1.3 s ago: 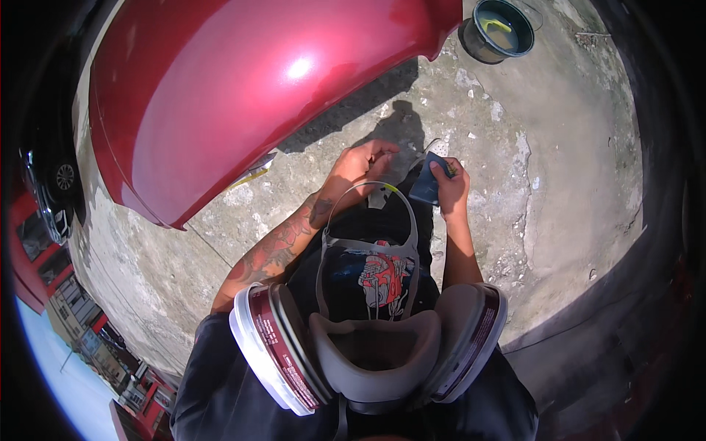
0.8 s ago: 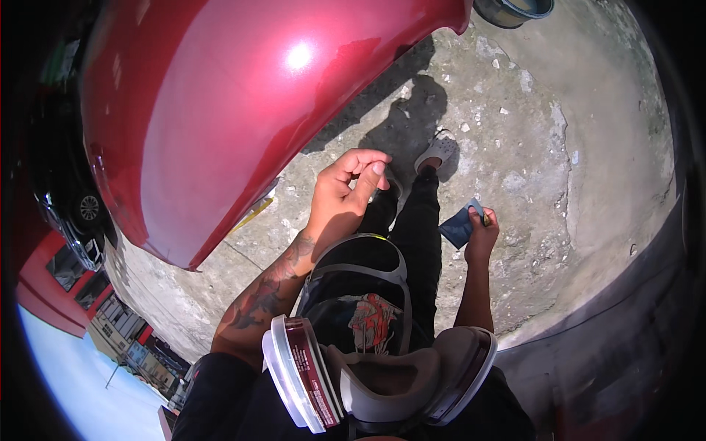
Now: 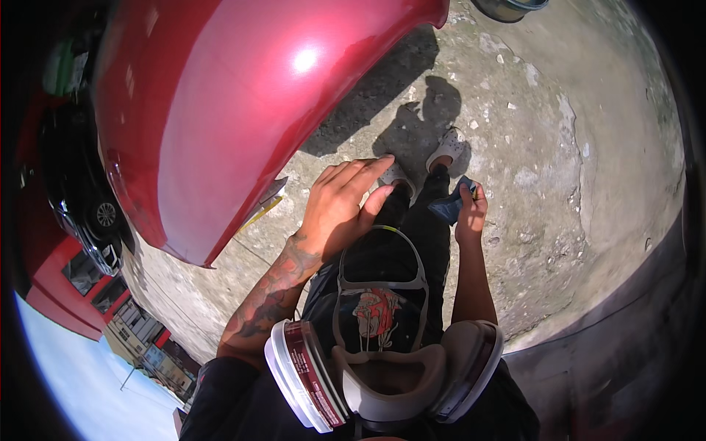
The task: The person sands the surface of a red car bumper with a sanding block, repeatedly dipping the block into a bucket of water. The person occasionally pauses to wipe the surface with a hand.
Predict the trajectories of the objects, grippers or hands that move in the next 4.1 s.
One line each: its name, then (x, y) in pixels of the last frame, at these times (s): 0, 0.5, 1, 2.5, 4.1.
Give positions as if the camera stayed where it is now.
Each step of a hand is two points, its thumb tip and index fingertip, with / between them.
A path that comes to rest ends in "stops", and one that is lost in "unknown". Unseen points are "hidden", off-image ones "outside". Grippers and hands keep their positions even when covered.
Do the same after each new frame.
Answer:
sanding block wrapped in dark sandpaper: (453, 201) (400, 87) (358, 115) (427, 25) (484, 242)
left hand: (387, 189)/(389, 163) (323, 220)/(323, 204) (292, 238)/(291, 224) (314, 252)/(315, 236) (269, 185)/(268, 168)
right hand: (464, 184)/(463, 181) (420, 43)/(408, 49) (359, 69)/(356, 76) outside (505, 226)/(503, 226)

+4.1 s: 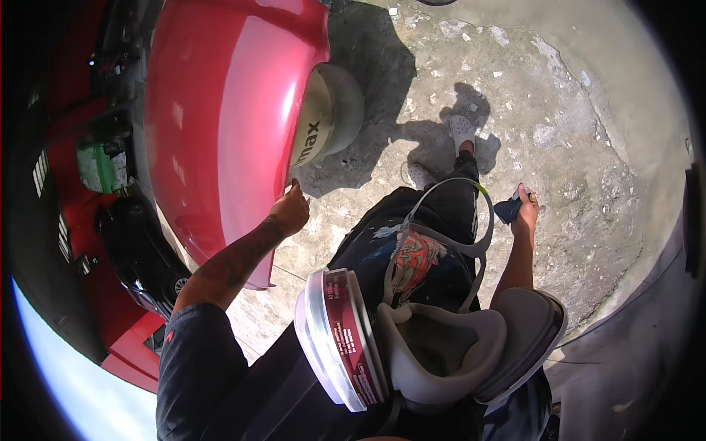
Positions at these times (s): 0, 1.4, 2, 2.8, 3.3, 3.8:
sanding block wrapped in dark sandpaper: (510, 207) (563, 182) (538, 83) outside outside outside
left hand: (302, 211)/(298, 199) (413, 192)/(408, 176) (415, 114)/(402, 90) outside (387, 14)/(376, 16) (436, 39)/(423, 48)
right hand: (521, 184)/(523, 185) (560, 174)/(568, 166) (581, 183)/(588, 181) outside outside outside

